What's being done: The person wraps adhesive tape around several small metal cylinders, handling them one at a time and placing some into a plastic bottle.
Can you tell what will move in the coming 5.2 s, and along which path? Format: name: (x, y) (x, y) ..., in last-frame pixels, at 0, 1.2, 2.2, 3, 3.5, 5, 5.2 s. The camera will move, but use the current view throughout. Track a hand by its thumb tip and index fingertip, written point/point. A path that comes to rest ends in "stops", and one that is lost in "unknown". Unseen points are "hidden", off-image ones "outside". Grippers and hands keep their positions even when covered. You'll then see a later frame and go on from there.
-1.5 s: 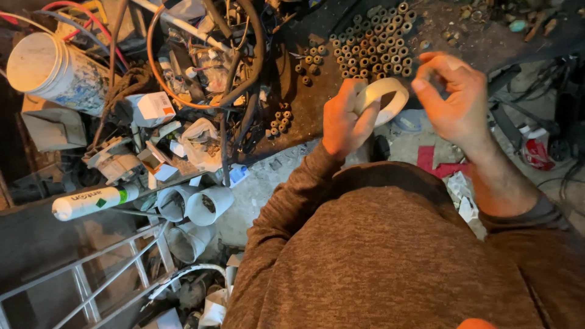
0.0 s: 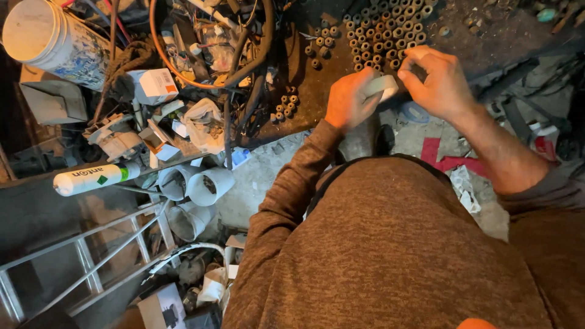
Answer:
roll of clear adhesive tape: (380, 90) (378, 87) (376, 93) (378, 97) (387, 80) (383, 98) (385, 99)
left hand: (381, 95)/(378, 80) (382, 93)/(371, 84) (380, 100)/(375, 88) (378, 101)/(377, 91) (377, 88)/(376, 67) (369, 100)/(374, 96) (368, 101)/(376, 99)
right hand: (402, 73)/(407, 64) (388, 90)/(394, 82) (396, 93)/(403, 83) (399, 104)/(391, 86) (392, 85)/(409, 82) (388, 105)/(382, 81) (389, 106)/(381, 83)

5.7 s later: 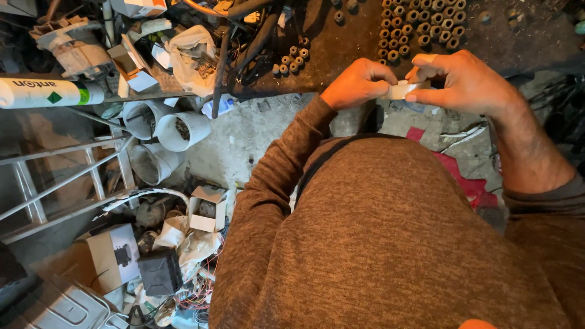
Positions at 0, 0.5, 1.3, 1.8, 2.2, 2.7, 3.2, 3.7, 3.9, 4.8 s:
roll of clear adhesive tape: (404, 91) (404, 93) (415, 76) (447, 96) (472, 99) (510, 65) (527, 23) (506, 14) (582, 0) (571, 18)
left hand: (385, 88)/(395, 89) (392, 87)/(395, 89) (395, 86)/(391, 80) (370, 77)/(373, 81) (380, 78)/(384, 85) (424, 52)/(424, 57) (465, 19)/(465, 30) (482, 8)/(483, 12) outside (562, 2)/outside
right hand: (410, 101)/(410, 80) (413, 102)/(409, 81) (412, 93)/(418, 70) (467, 114)/(462, 97) (490, 111)/(478, 86) (542, 65)/(536, 58) (556, 4)/(549, 4) outside outside (559, 42)/(559, 44)

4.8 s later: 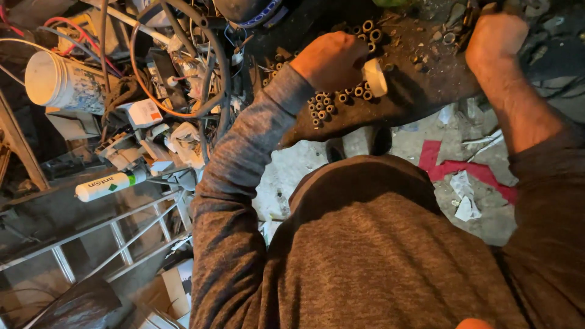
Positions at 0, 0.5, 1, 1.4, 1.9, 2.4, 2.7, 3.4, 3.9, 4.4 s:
roll of clear adhesive tape: (375, 78) (372, 80) (368, 84) (362, 82) (354, 80) (354, 76) (361, 91) (359, 87) (368, 94) (362, 98)
small metal scissors: (471, 18) (451, 124) (389, 187) (403, 179) (398, 74) (413, 78) (397, 60) (393, 59) (398, 59) hidden
left hand: (360, 70)/(355, 64) (354, 58)/(353, 50) (351, 63)/(350, 57) (349, 60)/(345, 58) (340, 60)/(341, 57) (339, 61)/(342, 56) (363, 76)/(364, 69) (373, 76)/(377, 58) (373, 81)/(371, 66) (387, 70)/(394, 53)
right hand: (483, 34)/(486, 35) (453, 153)/(439, 126) (415, 207)/(399, 187) (412, 187)/(400, 173) (426, 79)/(417, 68) (423, 89)/(417, 67) (405, 58)/(407, 41) (381, 55)/(380, 42) (381, 79)/(375, 43) (389, 82)/(379, 53)

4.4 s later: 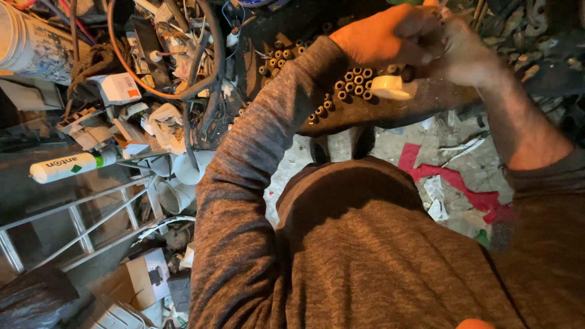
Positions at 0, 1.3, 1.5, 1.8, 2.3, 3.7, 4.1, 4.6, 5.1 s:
roll of clear adhesive tape: (394, 88) (391, 70) stops
small metal cylinder: (312, 118) (312, 118) (312, 118) (312, 118) (312, 118) (312, 118) (312, 117) (272, 138) (262, 135)
left hand: (429, 60)/(436, 42) (377, 57)/(382, 53) (374, 58)/(379, 52) (370, 62)/(377, 54) (332, 57)/(332, 54) (261, 118)/(261, 121) (259, 117)/(258, 122) (258, 119)/(259, 124) (258, 119)/(258, 127)
right hand: (413, 76)/(407, 44) (432, 75)/(422, 37) (431, 78)/(412, 39) (427, 83)/(415, 55) (452, 62)/(463, 43) (328, 117)/(336, 114) (318, 117)/(327, 116) (290, 135)/(290, 127) (279, 133)/(272, 121)

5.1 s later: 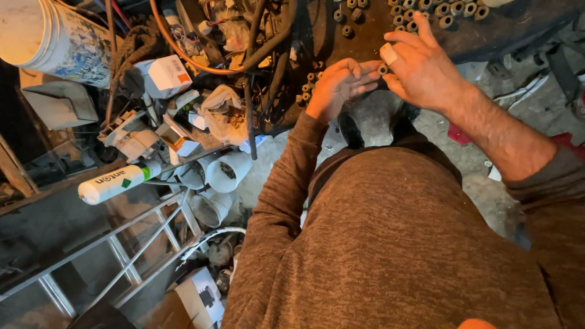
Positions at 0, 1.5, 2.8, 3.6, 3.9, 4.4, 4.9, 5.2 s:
small metal cylinder: (384, 69) outside outside outside outside outside outside outside
left hand: (353, 67)/(355, 76) outside outside outside outside outside outside outside
right hand: (388, 75)/(385, 56) outside outside outside outside outside outside outside

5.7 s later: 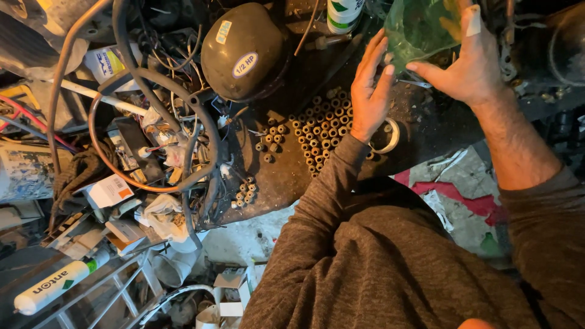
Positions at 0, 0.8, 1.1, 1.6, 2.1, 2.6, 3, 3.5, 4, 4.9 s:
green plastic bottle: (423, 31) (419, 26) (433, 22) (429, 26) (428, 26) (429, 27) (435, 24) (435, 34) (436, 46) (444, 29)
small metal cylinder: (388, 58) (388, 57) (402, 59) (411, 56) (417, 56) (416, 57) (420, 55) (425, 56) (432, 70) (350, 151)
left hand: (391, 68)/(384, 39) (406, 83)/(373, 26) (402, 69)/(389, 2) (413, 79)/outside (435, 62)/outside (427, 59)/(398, 3) (427, 67)/(397, 4) (424, 62)/(400, 1) (377, 139)/(359, 101) (413, 59)/(407, 39)
right hand: (413, 68)/(454, 2) (415, 57)/outside (421, 69)/outside (432, 56)/outside (431, 57)/outside (433, 62)/outside (431, 59)/outside (440, 63)/(484, 12) (442, 73)/(483, 39) (446, 64)/outside

